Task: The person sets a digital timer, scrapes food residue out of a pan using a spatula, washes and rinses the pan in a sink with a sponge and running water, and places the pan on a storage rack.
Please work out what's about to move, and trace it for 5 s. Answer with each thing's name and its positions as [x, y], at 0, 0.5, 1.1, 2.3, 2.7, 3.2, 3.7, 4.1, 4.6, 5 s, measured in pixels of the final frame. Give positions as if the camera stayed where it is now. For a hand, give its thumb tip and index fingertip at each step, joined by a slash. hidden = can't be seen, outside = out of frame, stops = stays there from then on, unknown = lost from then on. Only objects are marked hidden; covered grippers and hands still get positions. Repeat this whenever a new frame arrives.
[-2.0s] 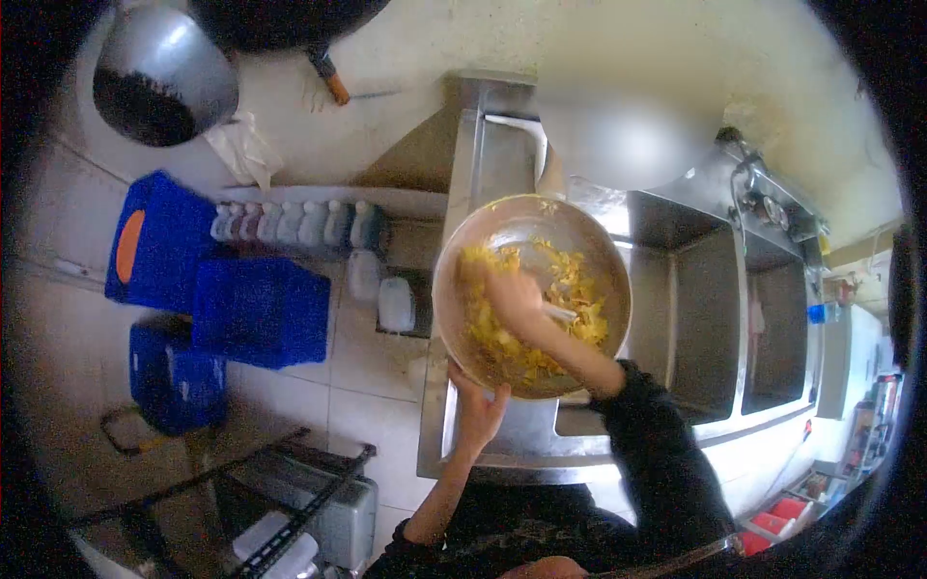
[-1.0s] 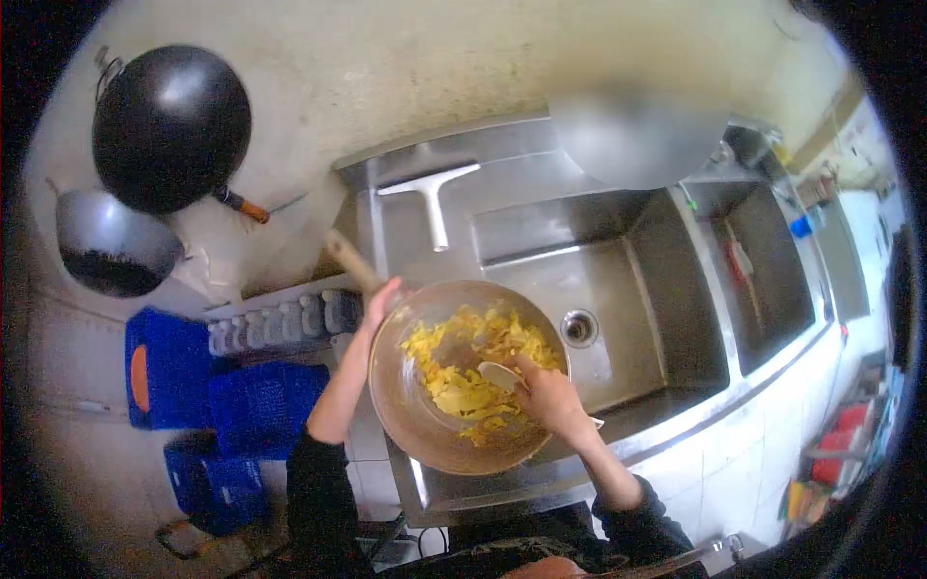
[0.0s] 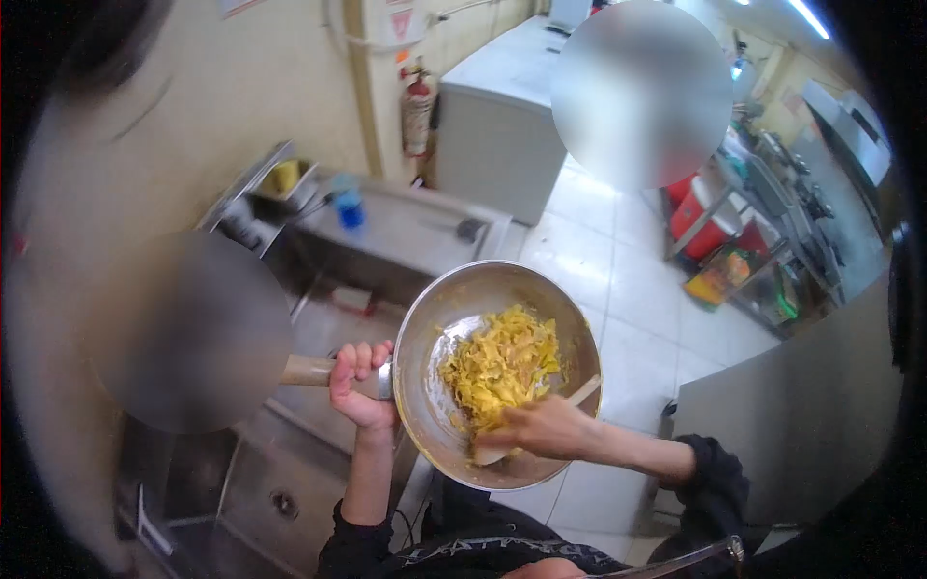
beige frying pan with wooden handle: [495, 373] [621, 227] [664, 98] [633, 44] [638, 47] [656, 54] [677, 66] [684, 75] [685, 80] [685, 87]
white plastic rice spatula: [524, 431] [601, 288] [664, 113] [635, 63] [640, 64] [659, 64] [678, 83] stops
left hand: [278, 420]/[293, 433] [552, 163]/[545, 180] [629, 69]/[628, 76] [618, 31]/[617, 33] [626, 36]/[625, 38] [647, 42]/[646, 43] [673, 58]/[671, 59] [683, 70]/[682, 71] [690, 80]/[689, 80] [691, 88]/[689, 88]
right hand: [447, 482]/[417, 479] [600, 268]/[596, 262] [660, 110]/[659, 112] [631, 60]/[633, 62] [637, 60]/[640, 63] [659, 64]/[658, 62] [677, 83]/[679, 83] [684, 84]/[685, 86] [677, 83]/[681, 86] [676, 85]/[678, 88]

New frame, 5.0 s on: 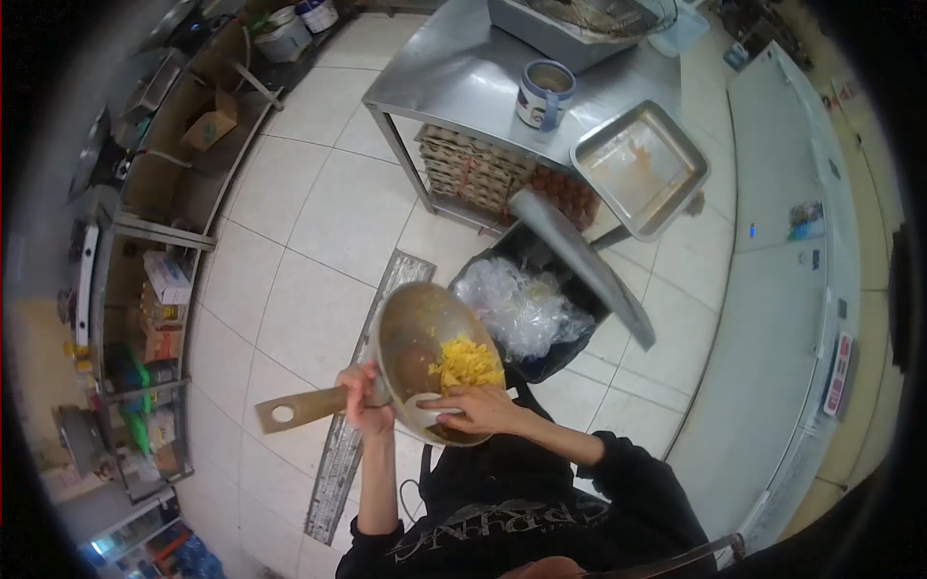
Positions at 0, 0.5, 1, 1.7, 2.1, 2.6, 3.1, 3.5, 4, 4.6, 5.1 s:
beige frying pan with wooden handle: [435, 362] [460, 269] [473, 273] [476, 279] [472, 292] [452, 276] [456, 325] [613, 461] [743, 233] [757, 85] [732, 23]
white plastic rice spatula: [435, 410] [473, 303] [506, 301] [475, 328] [485, 302] [482, 295] [497, 311] [639, 414] [778, 274] [784, 119] [760, 32]
left hand: [353, 382]/[358, 392] [428, 238]/[423, 253] [475, 224]/[467, 239] [462, 242]/[454, 260] [463, 251]/[456, 269] [445, 241]/[441, 259] [430, 309]/[434, 324] [496, 562]/[505, 555] [797, 170]/[793, 184] [770, 18]/[770, 24] outside
right hand: [457, 416]/[440, 400] [480, 316]/[471, 299] [503, 305]/[497, 291] [490, 333]/[480, 317] [493, 308]/[491, 294] [486, 306]/[485, 288] [498, 327]/[495, 308] [636, 427]/[647, 403] [775, 274]/[761, 275] [776, 116]/[771, 116] [757, 32]/[757, 35]

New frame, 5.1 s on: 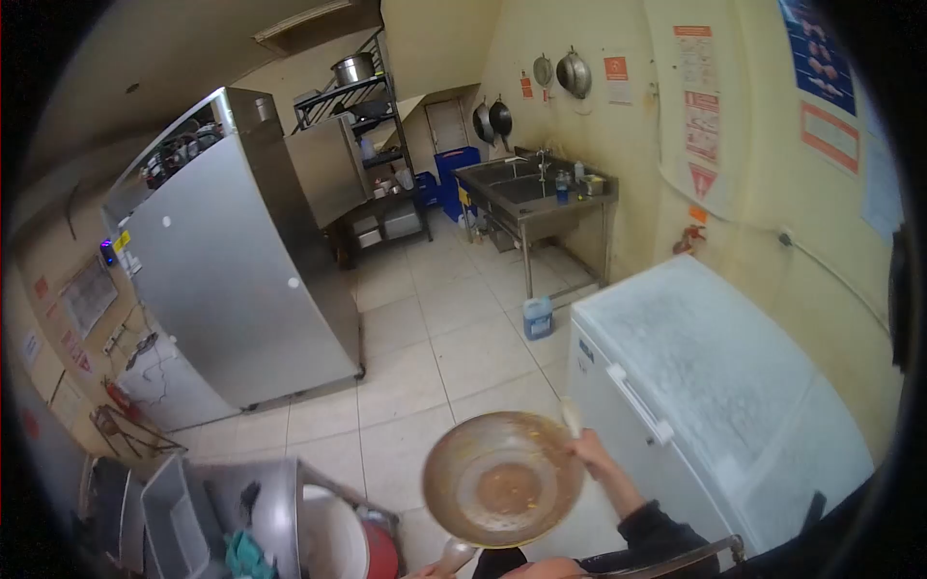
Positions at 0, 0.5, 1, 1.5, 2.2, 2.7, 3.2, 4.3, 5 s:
beige frying pan with wooden handle: [503, 479] [462, 263] [494, 189] [533, 215] [540, 215] [540, 215] [540, 215] [540, 215] [542, 225]
white plastic rice spatula: [574, 423] [516, 248] [520, 177] [526, 186] [542, 188] [540, 197] [526, 178] [536, 172] [536, 172]
yellow sponge: hidden [597, 186] [597, 186] [597, 186] [598, 185] [586, 175] [545, 160] [543, 209] [552, 215]
left hand: [465, 534]/[459, 542] [429, 263]/[427, 266] [476, 179]/[475, 181] [523, 203]/[520, 202] [544, 187]/[547, 190] [540, 196]/[544, 198] [527, 178]/[529, 179] [544, 195]/[546, 196] [527, 212]/[528, 208]
right hand: [568, 450]/[572, 442] [506, 253]/[507, 251] [511, 177]/[513, 180] [526, 186]/[526, 188] [590, 187]/[591, 187] [581, 174]/[583, 174] [542, 155]/[548, 157] [545, 206]/[548, 212] [544, 216]/[545, 217]

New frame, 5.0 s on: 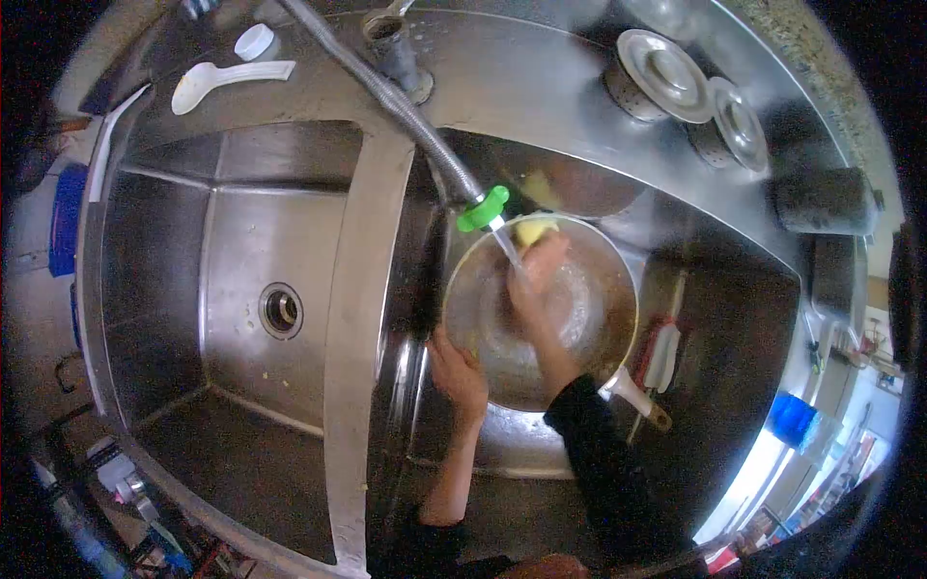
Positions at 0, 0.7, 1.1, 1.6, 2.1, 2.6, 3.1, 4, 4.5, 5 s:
beige frying pan with wooden handle: [540, 311] [540, 322] [535, 310] [533, 311] [535, 313] [536, 313] [537, 311] [578, 334] [592, 356] [651, 549]
yellow sponge: [536, 232] [607, 246] [539, 278] [462, 313] [523, 381] [540, 342] [457, 320] [589, 337] [732, 426] [673, 355]
left hand: [462, 349]/[440, 324] [458, 362]/[435, 336] [456, 340]/[440, 320] [450, 338]/[434, 316] [445, 343]/[426, 321] [450, 337]/[432, 315] [449, 335]/[438, 316] [548, 270]/[547, 247] [632, 421]/[629, 412] outside
right hand: [505, 263]/[506, 259] [580, 272]/[588, 260] [472, 346]/[471, 341] [474, 315]/[471, 303] [530, 368]/[533, 360] [540, 333]/[546, 322] [471, 311]/[471, 301] [618, 314]/[588, 311] [754, 420]/[738, 410] [687, 375]/[672, 362]

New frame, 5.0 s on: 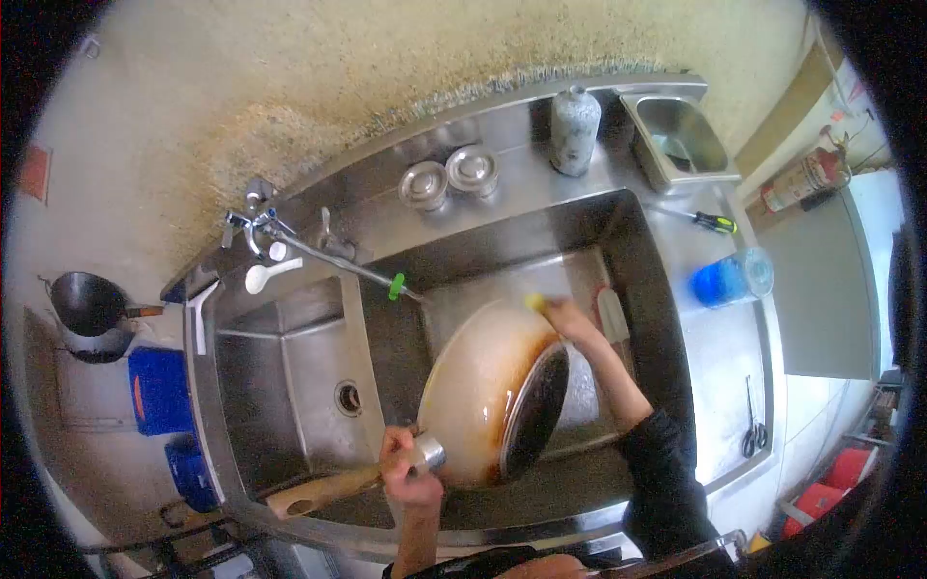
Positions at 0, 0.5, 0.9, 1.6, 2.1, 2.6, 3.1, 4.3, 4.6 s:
beige frying pan with wooden handle: [492, 394] [508, 357] [515, 389] [503, 334] [493, 333] [493, 332] [475, 334] [418, 371] [389, 418]
yellow sponge: [537, 303] [553, 445] [561, 214] [626, 146] [626, 146] [626, 146] [626, 146] [626, 146] hidden
left hand: [401, 454]/[408, 444] [384, 421]/[405, 407] [373, 434]/[391, 427] [542, 404]/[542, 395] [450, 310]/[459, 302] [442, 360]/[426, 342] [435, 332]/[426, 323] [406, 358]/[409, 357] [381, 432]/[383, 422]
right hand: [533, 306]/[525, 305] [558, 434]/[573, 414] [584, 214]/[566, 193] [475, 308]/[464, 318] [482, 316]/[487, 305] [475, 312]/[476, 293] [410, 300]/[413, 296] [313, 258]/[311, 233] [279, 213]/[286, 203]

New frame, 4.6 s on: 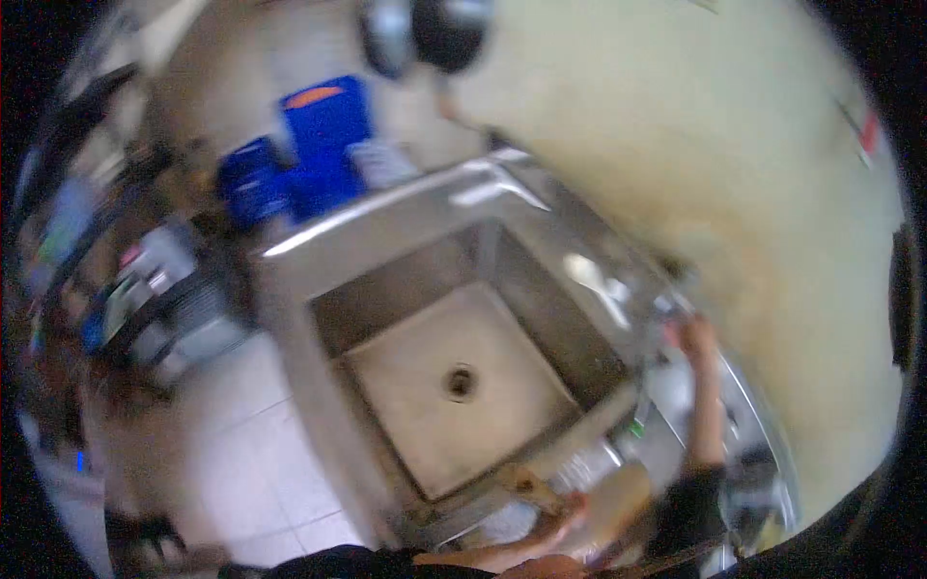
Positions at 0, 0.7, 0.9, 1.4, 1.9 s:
beige frying pan with wooden handle: [608, 514] [171, 442] [102, 387] [107, 348] [96, 316]

